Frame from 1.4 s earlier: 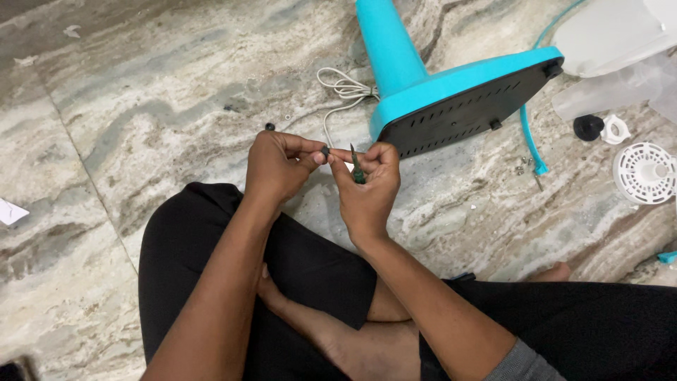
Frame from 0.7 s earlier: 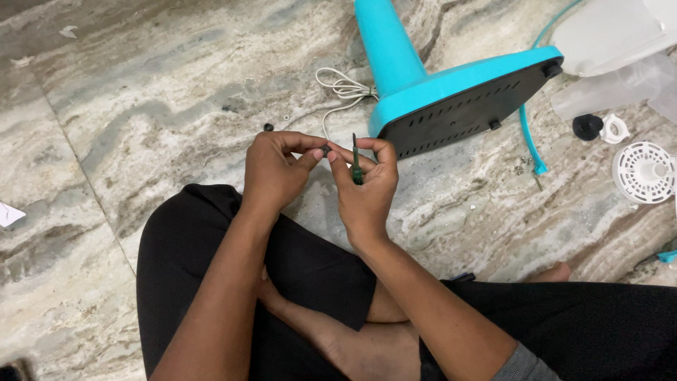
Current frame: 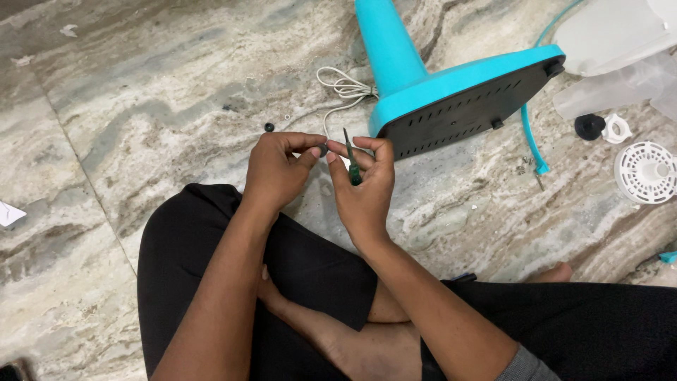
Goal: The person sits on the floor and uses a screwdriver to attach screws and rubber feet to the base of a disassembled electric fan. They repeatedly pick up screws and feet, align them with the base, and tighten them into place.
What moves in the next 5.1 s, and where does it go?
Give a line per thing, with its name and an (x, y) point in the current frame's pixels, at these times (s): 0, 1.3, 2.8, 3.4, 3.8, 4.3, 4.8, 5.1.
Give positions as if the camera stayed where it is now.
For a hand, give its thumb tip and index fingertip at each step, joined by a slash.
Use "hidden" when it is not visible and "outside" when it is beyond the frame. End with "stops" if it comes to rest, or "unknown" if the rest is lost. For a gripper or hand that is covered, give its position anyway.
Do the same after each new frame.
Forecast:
green-handled screwdriver: (352, 161) (352, 156) (326, 142) (327, 141) stops
left hand: (321, 151)/(324, 138) (324, 152)/(325, 153) (298, 150)/(300, 144) (298, 146)/(298, 139) (302, 140)/(301, 136) (298, 140)/(296, 137) (302, 142)/(300, 143) (300, 138)/(301, 140)
right hand: (331, 155)/(352, 142) (329, 158)/(329, 159) (299, 149)/(299, 144) (298, 145)/(298, 140) (299, 143)/(302, 138) (308, 140)/(310, 136) (310, 143)/(310, 134) (307, 144)/(310, 140)

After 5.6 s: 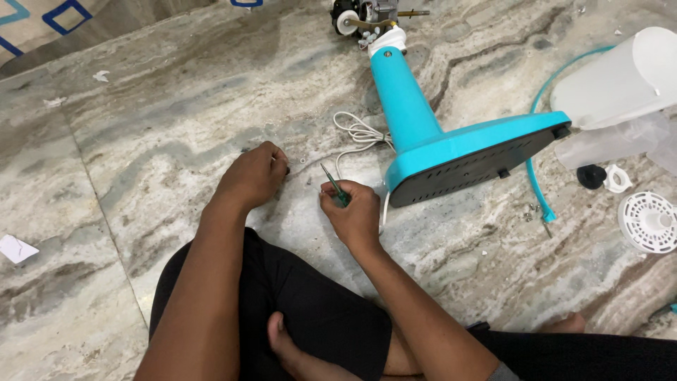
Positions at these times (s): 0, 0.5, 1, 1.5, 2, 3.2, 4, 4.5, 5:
green-handled screwdriver: (336, 187) (318, 151) (322, 156) (327, 171) (328, 169) (319, 173) (323, 169) stops
left hand: (283, 162)/(279, 162) (278, 153)/(272, 156) (281, 158)/(277, 160) (307, 177)/(300, 182) (289, 170)/(280, 156) (269, 162)/(276, 157) (280, 167)/(275, 165) (293, 161)/(291, 159) (307, 173)/(301, 170)
right hand: (321, 193)/(324, 188) (312, 157)/(314, 153) (309, 154)/(312, 149) (311, 183)/(309, 172) (315, 176)/(321, 169) (321, 181)/(316, 174) (320, 173)/(320, 167) stops

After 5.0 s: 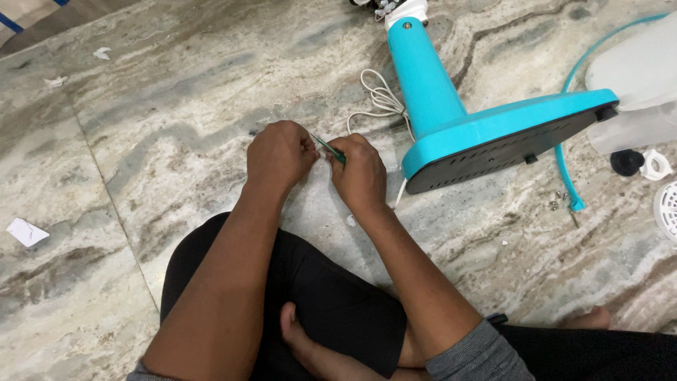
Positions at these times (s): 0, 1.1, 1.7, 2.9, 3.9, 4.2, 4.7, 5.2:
green-handled screwdriver: (332, 150) (336, 153) (342, 152) (575, 169) (588, 188) (587, 181) stops
left hand: (314, 157)/(308, 154) (322, 166)/(317, 160) (323, 154)/(319, 144) (440, 169)/(428, 124) (573, 154)/(607, 111) (582, 144)/(605, 108) (582, 146)/(605, 110) (581, 148)/(601, 113)
right hand: (332, 157)/(331, 150) (334, 163)/(333, 158) (329, 156)/(334, 149) (564, 190)/(554, 178) (586, 214)/(561, 213) (590, 205)/(561, 209) (585, 200)/(557, 202) (583, 202)/(555, 206)

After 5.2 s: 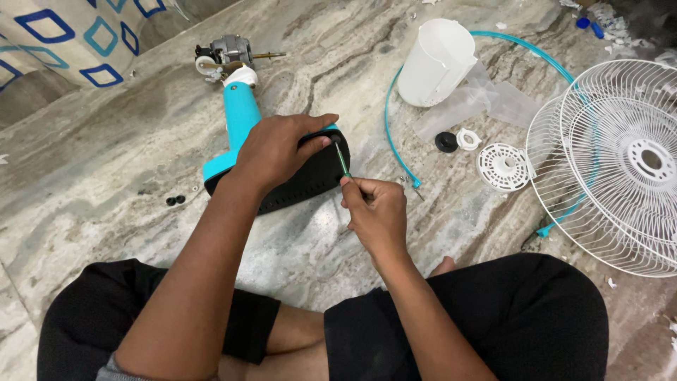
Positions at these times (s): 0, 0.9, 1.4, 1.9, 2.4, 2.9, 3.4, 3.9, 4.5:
right hand: (343, 178)/(336, 187) (351, 165)/(352, 168) (351, 172)/(353, 159) (352, 165)/(354, 154) (350, 172)/(359, 157) (360, 173)/(365, 155) (348, 174)/(359, 161) (357, 174)/(359, 160) (352, 181)/(356, 165)

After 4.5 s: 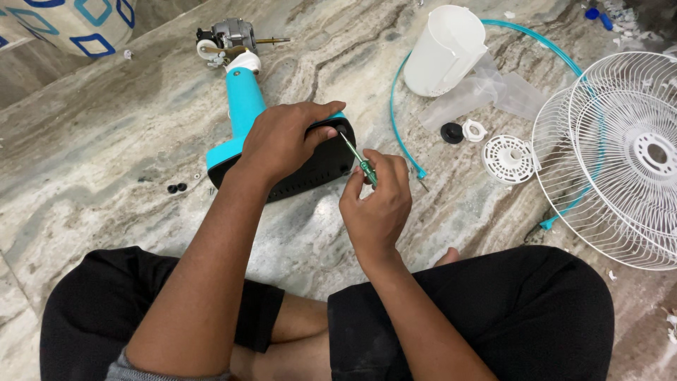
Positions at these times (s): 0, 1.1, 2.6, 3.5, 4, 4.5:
green-handled screwdriver: (361, 161) (367, 140) (310, 196) stops
turquoise fan body with black base plate: (264, 133) (267, 138) (248, 142) stops
black rubber foot: (342, 129) (347, 136) (284, 200) stops
left hand: (335, 134)/(341, 105) (323, 157)/(345, 109) (274, 206)/(273, 202) (280, 214)/(282, 208) (277, 207)/(277, 207) (278, 210)/(273, 213)
right hand: (360, 171)/(364, 155) (344, 139)/(352, 133) (285, 209)/(287, 196) (279, 212)/(284, 198) (288, 207)/(286, 198) (290, 205)/(291, 207)

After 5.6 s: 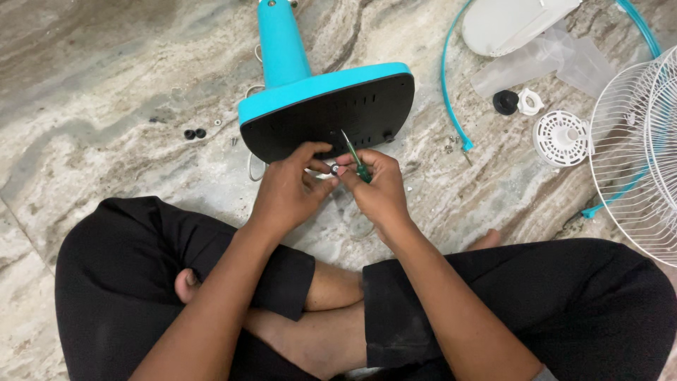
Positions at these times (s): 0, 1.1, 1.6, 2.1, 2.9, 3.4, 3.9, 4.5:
green-handled screwdriver: (358, 161) (351, 160) (355, 154) (368, 155) (363, 154) (366, 155) (321, 185) (265, 208)
black rubber foot: (334, 169) hidden (328, 174) (328, 167) (316, 168) (309, 169) hidden hidden
small silver screw: hidden hidden (340, 175) (339, 165) (332, 167) (271, 158) (211, 148) hidden
left hand: (335, 183)/(327, 154) (340, 173)/(346, 163) (334, 179)/(336, 167) (337, 174)/(332, 162) (332, 172)/(329, 164) (318, 171)/(315, 164) (199, 151)/(201, 153) (231, 143)/(232, 138)
right hand: (339, 173)/(336, 163) (346, 165)/(348, 162) (348, 164)/(349, 163) (344, 164)/(343, 167) (335, 168)/(338, 165) (336, 168)/(338, 162) (304, 195)/(307, 196) (252, 213)/(253, 210)

